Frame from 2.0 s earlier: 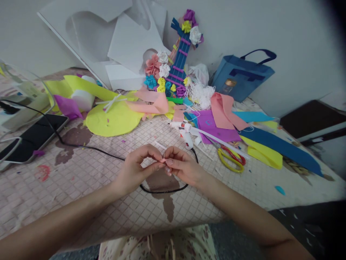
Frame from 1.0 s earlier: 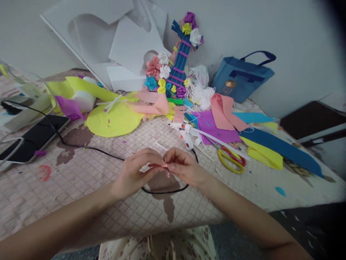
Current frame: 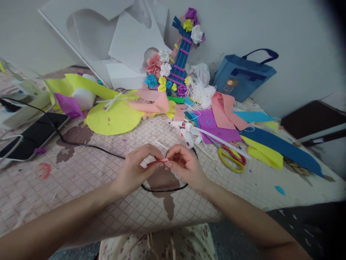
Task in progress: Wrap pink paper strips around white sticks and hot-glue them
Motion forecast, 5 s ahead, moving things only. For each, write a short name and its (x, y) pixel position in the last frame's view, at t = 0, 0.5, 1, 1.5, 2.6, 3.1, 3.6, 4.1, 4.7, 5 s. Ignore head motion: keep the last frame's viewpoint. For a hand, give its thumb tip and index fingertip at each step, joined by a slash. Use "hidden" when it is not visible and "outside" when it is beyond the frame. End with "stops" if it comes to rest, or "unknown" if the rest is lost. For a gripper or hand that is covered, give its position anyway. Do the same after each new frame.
pink paper-wrapped stick: (159, 162) (163, 158) (163, 159) (161, 160) (160, 164) (161, 166) stops
right hand: (167, 164)/(169, 160) (170, 156)/(169, 158) (167, 159)/(167, 158) (169, 160)/(171, 156) (171, 155)/(167, 148) (169, 155)/(167, 153) (170, 154)/(167, 154) (172, 151)/(167, 153) (168, 157)/(169, 158) (172, 149)/(171, 156)

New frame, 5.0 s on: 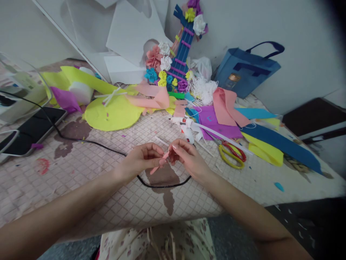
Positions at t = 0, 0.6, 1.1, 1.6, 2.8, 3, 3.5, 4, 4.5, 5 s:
pink paper-wrapped stick: (160, 163) (160, 161) (161, 162) (162, 163) (160, 162) (160, 163) (157, 160) (161, 155) (161, 161) (160, 163)
left hand: (167, 162)/(163, 157) (167, 161)/(162, 157) (168, 162)/(163, 158) (168, 161)/(163, 157) (169, 162)/(161, 156) (169, 162)/(161, 156) (162, 154)/(156, 151) (160, 157)/(156, 156) (166, 159)/(160, 156) (166, 159)/(162, 157)
right hand: (172, 145)/(171, 152) (169, 152)/(170, 154) (168, 152)/(169, 154) (169, 150)/(167, 154) (166, 153)/(165, 152) (166, 153)/(166, 155) (168, 157)/(157, 146) (164, 159)/(161, 151) (176, 141)/(169, 147) (166, 152)/(166, 154)

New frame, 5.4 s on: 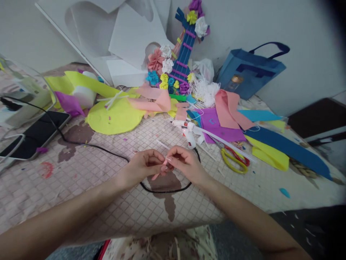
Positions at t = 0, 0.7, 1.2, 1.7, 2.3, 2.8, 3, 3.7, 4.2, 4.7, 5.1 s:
pink paper-wrapped stick: (161, 168) (161, 169) (161, 172) (162, 171) (159, 165) (156, 157) (156, 157) (152, 150) stops
white hot glue gun: (188, 129) (188, 129) (188, 129) (188, 129) (188, 129) (186, 127) (187, 127) (188, 143) stops
left hand: (170, 168)/(164, 163) (170, 168)/(165, 164) (167, 169)/(166, 166) (169, 171)/(166, 167) (167, 162)/(166, 158) (161, 152)/(160, 151) (160, 152)/(160, 152) (156, 147)/(156, 147) (157, 147)/(156, 146) stops
right hand: (167, 158)/(167, 161) (168, 158)/(168, 158) (168, 160)/(168, 159) (169, 157)/(167, 158) (177, 150)/(174, 155) (184, 138)/(185, 133) (183, 135)/(184, 135) (185, 152)/(188, 155) (184, 154)/(190, 157) (184, 154)/(189, 156) (185, 153)/(187, 153)

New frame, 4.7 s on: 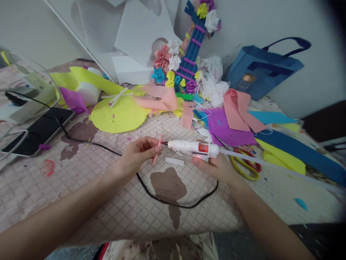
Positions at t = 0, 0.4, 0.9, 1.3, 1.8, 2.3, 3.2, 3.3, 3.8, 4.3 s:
pink paper-wrapped stick: (157, 151) (157, 150) (165, 163) (166, 164) (169, 166) (169, 168) (167, 169) (166, 169) (165, 166) (164, 164)
white hot glue gun: (195, 148) (195, 147) (194, 130) (196, 133) (200, 135) stops
left hand: (163, 147)/(161, 146) (162, 146)/(160, 145) (172, 160)/(168, 158) (173, 163)/(169, 160) (176, 169)/(170, 164) (176, 170)/(170, 164) (175, 167)/(170, 163) (174, 165)/(169, 162) (173, 161)/(170, 159) (172, 158)/(169, 157)
right hand: (192, 158)/(197, 159) (192, 156)/(195, 156) (194, 138)/(195, 140) (201, 139)/(202, 142) (177, 157)/(174, 163) (177, 161)/(175, 164) (178, 158)/(175, 161) (179, 157)/(174, 160) (178, 159)/(169, 158) (176, 157)/(170, 153)

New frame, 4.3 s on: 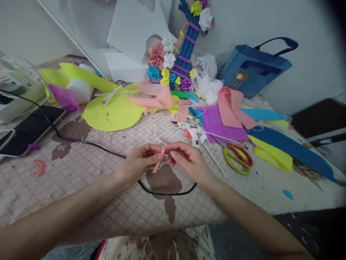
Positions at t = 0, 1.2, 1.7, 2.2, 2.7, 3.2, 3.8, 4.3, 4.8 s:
pink paper-wrapped stick: (159, 160) (158, 159) (156, 158) (157, 158) (160, 162) (160, 168) stops
left hand: (166, 155)/(164, 154) (164, 153)/(164, 155) (163, 152)/(162, 151) (164, 154)/(162, 152) (167, 156)/(166, 156) (169, 164)/(163, 160) (169, 166)/(162, 160) (169, 164)/(162, 160) (169, 163)/(163, 160)
right hand: (171, 153)/(164, 150) (171, 158)/(158, 146) (171, 156)/(161, 145) (180, 145)/(179, 147) (176, 148)/(175, 155) (167, 159)/(169, 157) (169, 158)/(169, 157) (169, 157)/(166, 153) (173, 153)/(167, 151)

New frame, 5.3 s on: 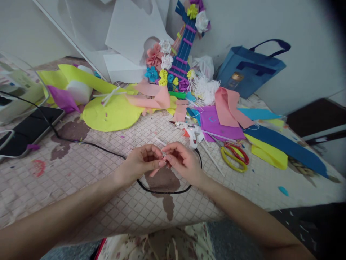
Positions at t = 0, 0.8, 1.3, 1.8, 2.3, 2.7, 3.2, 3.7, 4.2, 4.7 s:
pink paper-wrapped stick: (158, 166) (160, 168) (159, 163) (159, 162) (160, 163) (160, 166) (159, 162) (158, 162) (161, 155) (156, 147)
left hand: (168, 163)/(161, 159) (167, 164)/(162, 159) (165, 158)/(164, 149) (165, 155)/(168, 152) (166, 157)/(166, 153) (166, 162)/(166, 156) (164, 155)/(166, 151) (164, 157)/(166, 153) (157, 142)/(166, 155) (157, 150)/(156, 150)
right hand: (166, 156)/(163, 153) (166, 165)/(163, 151) (178, 147)/(174, 153) (173, 147)/(171, 150) (169, 152)/(169, 147) (165, 159)/(165, 151) (181, 140)/(178, 148) (170, 153)/(166, 148) (172, 150)/(170, 149) (184, 140)/(174, 142)

